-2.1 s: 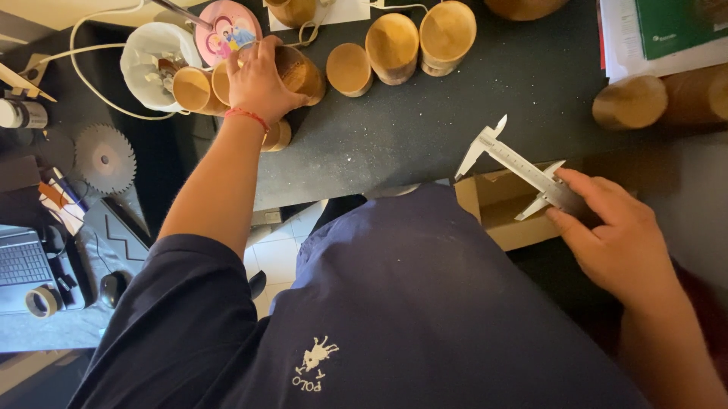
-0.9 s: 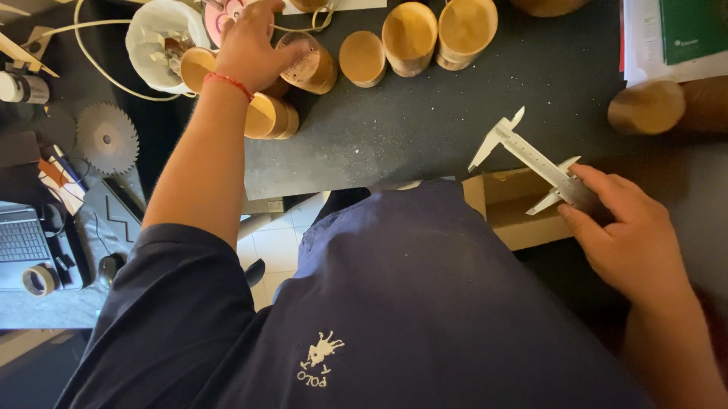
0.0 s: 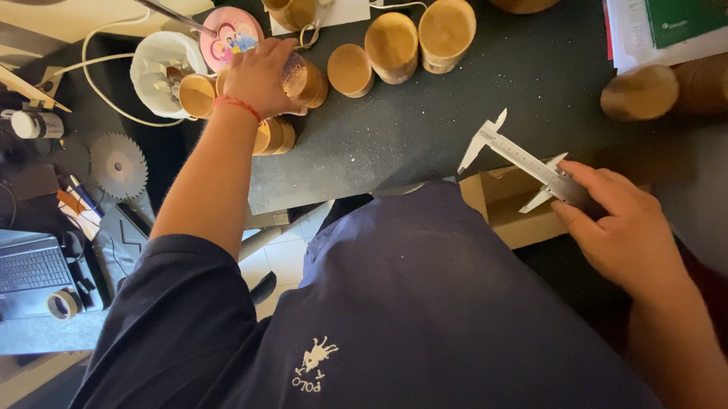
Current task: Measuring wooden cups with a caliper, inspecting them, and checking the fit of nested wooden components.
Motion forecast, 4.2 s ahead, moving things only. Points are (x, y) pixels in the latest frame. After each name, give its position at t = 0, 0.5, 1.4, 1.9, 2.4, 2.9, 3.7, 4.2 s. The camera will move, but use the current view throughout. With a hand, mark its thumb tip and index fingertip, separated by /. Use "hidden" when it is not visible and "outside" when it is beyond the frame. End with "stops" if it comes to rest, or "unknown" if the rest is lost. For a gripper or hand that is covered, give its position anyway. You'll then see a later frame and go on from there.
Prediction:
metal vernier caliper: (532, 167) (538, 167) (555, 160) (580, 184) (590, 175) (680, 95) (606, 109) (360, 201)
short wooden cup with dark base: (639, 93) (639, 93) (639, 93) (639, 93) (639, 93) (641, 94) (533, 127) (309, 214)
left hand: (306, 110)/(293, 42) (321, 116)/(304, 66) (299, 118)/(290, 58) (296, 104)/(292, 49) (303, 106)/(296, 50) (311, 129)/(299, 86) (361, 220)/(351, 173) (285, 300)/(242, 200)
right hand: (560, 210)/(560, 165) (564, 210)/(563, 167) (576, 210)/(585, 164) (595, 232)/(604, 193) (598, 225)/(611, 186) (681, 128)/(680, 106) (566, 152)/(570, 145) (340, 253)/(345, 234)

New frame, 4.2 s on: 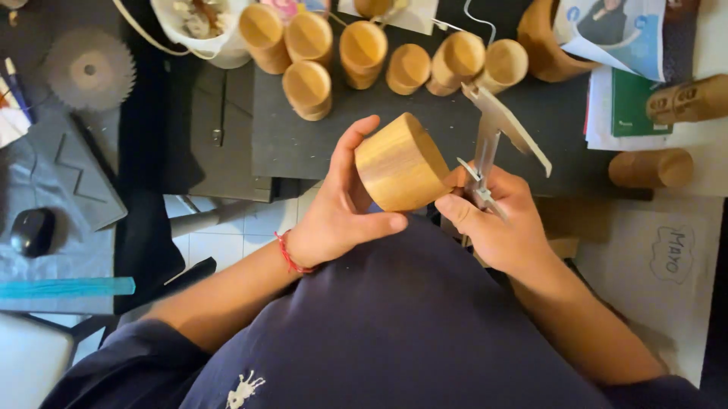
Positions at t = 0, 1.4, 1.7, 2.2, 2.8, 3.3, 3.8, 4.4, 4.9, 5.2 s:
metal vernier caliper: (485, 153) (354, 400) (394, 396) (371, 401) outside (386, 404) (407, 386) (406, 336) (411, 319) (418, 261)
short wooden cup with dark base: (402, 164) (308, 288) (324, 287) (314, 292) (302, 299) (307, 287) (311, 296) (303, 265) (315, 261) (311, 261)
left hand: (402, 226)/(370, 121) (281, 347)/(320, 220) (327, 311)/(310, 282) (318, 331)/(305, 274) (292, 364)/(299, 231) (317, 309)/(288, 278) (312, 345)/(306, 244) (273, 288)/(326, 217) (321, 313)/(305, 201) (322, 295)/(273, 216)
right hand: (441, 201)/(448, 185) (350, 333)/(354, 332) (356, 339)/(364, 328) (348, 343)/(367, 337) (337, 343)/(343, 343) (337, 337)/(351, 331) (340, 339)/(354, 324) (344, 316)/(354, 301) (348, 304)/(368, 312) (353, 297)/(375, 284)

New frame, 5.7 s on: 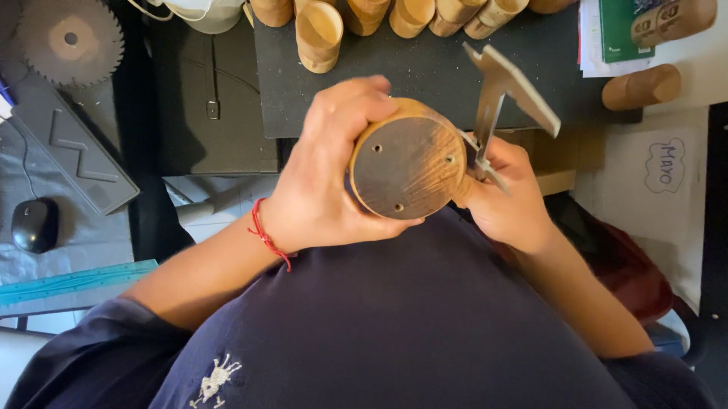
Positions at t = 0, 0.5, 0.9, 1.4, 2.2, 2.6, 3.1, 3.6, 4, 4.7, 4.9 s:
metal vernier caliper: (487, 119) (491, 141) (442, 154) (422, 176) (411, 185) (410, 192) (411, 194) (412, 195) (404, 191) stops
short wooden cup with dark base: (407, 160) (392, 228) (397, 229) (393, 227) (391, 218) (395, 219) stops
left hand: (427, 215)/(389, 105) (368, 261)/(411, 161) (372, 262)/(417, 169) (368, 258)/(422, 169) (323, 162)/(392, 159) (326, 161)/(397, 165) (326, 173)/(398, 165) (326, 170)/(403, 172) (330, 164)/(401, 174) (329, 169)/(389, 169) (348, 224)/(389, 180)
right hand: (434, 173)/(435, 152) (539, 154)/(536, 112) (512, 152)/(491, 128) (494, 175)/(462, 148) (478, 178)/(447, 166) (478, 179)/(448, 171) (486, 185)/(447, 171) (483, 189)/(446, 172) (477, 189)/(439, 168) (482, 187)/(441, 166) (483, 186)/(440, 165)

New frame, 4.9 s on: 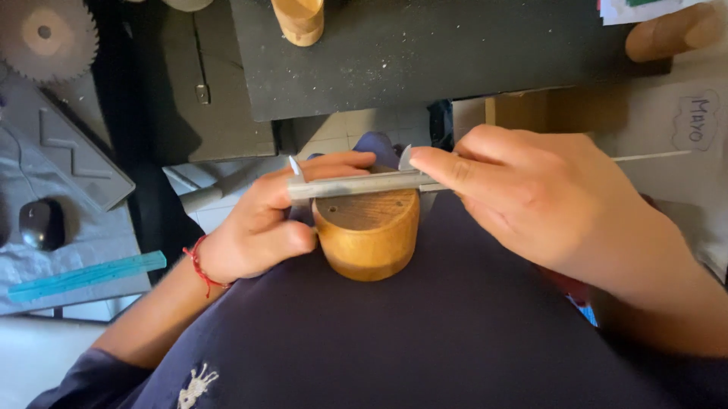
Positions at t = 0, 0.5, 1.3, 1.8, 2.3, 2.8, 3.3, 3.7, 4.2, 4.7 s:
metal vernier caliper: (381, 183) (395, 192) (397, 189) (382, 190) (377, 187) (386, 186) (387, 194) (391, 195) (390, 198) (375, 199)
short wooden cup with dark base: (366, 227) (373, 229) (369, 233) (357, 232) (360, 232) (363, 231) (364, 236) (365, 239) (367, 240) (356, 243)
left hand: (308, 235)/(361, 176) (346, 262)/(370, 183) (337, 261)/(365, 163) (272, 219)/(349, 161) (274, 192)/(347, 180) (304, 196)/(352, 181) (269, 191)/(350, 176) (273, 208)/(349, 178) (283, 209)/(353, 183) (271, 211)/(344, 178)
right hand: (469, 174)/(418, 155) (473, 176)/(438, 166) (476, 179)/(435, 165) (472, 178)/(418, 164) (476, 182)/(417, 157) (483, 174)/(428, 163) (472, 172)/(432, 169) (472, 183)/(434, 170) (465, 180)/(429, 172) (456, 184)/(409, 171)

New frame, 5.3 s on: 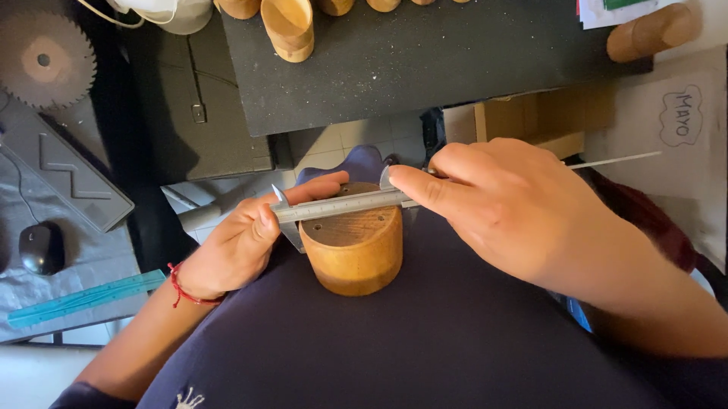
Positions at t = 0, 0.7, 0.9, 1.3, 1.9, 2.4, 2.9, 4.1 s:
metal vernier caliper: (366, 201) (364, 195) (368, 192) (384, 179) (514, 88) outside (629, 5) (599, 19)
short wooden cup with dark base: (353, 243) (351, 236) (351, 235) (366, 223) (470, 147) (526, 67) (475, 50) (427, 77)
left hand: (272, 214)/(339, 182) (268, 205)/(338, 180) (247, 205)/(341, 185) (317, 244)/(353, 177) (448, 168)/(455, 97) (540, 76)/(524, 41) (488, 25)/(469, 51) (423, 38)/(424, 37)
right hand: (449, 181)/(399, 173) (442, 177)/(397, 165) (448, 175)/(404, 160) (461, 167)/(415, 153) (559, 110)/(533, 69) (651, 63)/(654, 27) (626, 64)/(623, 32) (600, 70)/(595, 40)

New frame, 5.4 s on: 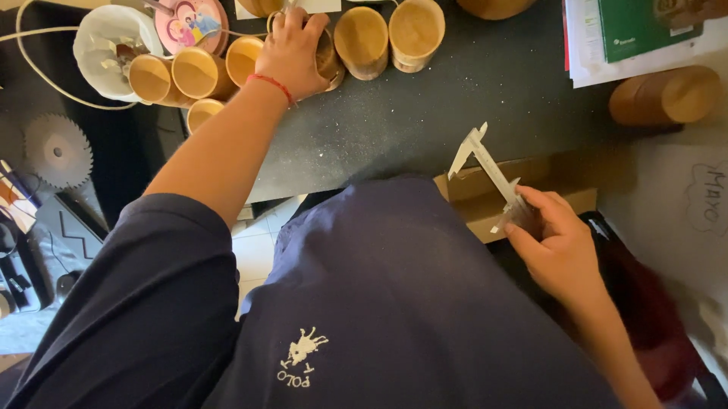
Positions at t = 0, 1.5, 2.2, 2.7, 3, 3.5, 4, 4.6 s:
metal vernier caliper: (499, 182) (448, 120) (429, 116) (429, 116) (429, 116) (429, 116) (429, 116) hidden
short wooden cup with dark base: (309, 48) hidden hidden (316, 107) (326, 174) (301, 215) (330, 238) (324, 261)
short wooden cup: (329, 68) (312, 76) (325, 99) (364, 135) (395, 187) (374, 186) (373, 163) (350, 184)
left hand: (326, 82)/(324, 22) (335, 66)/(289, 49) (316, 83)/(317, 97) (350, 148)/(340, 113) (331, 215)/(337, 147) (342, 262)/(331, 147) (331, 242)/(348, 163) (304, 254)/(353, 176)
right hand: (511, 227)/(515, 191) (467, 129)/(453, 114) (359, 80)/(353, 93) (370, 108)/(351, 117) (395, 116)/(339, 157) (450, 181)/(384, 74) (367, 224)/(365, 132) (379, 175)/(344, 157)

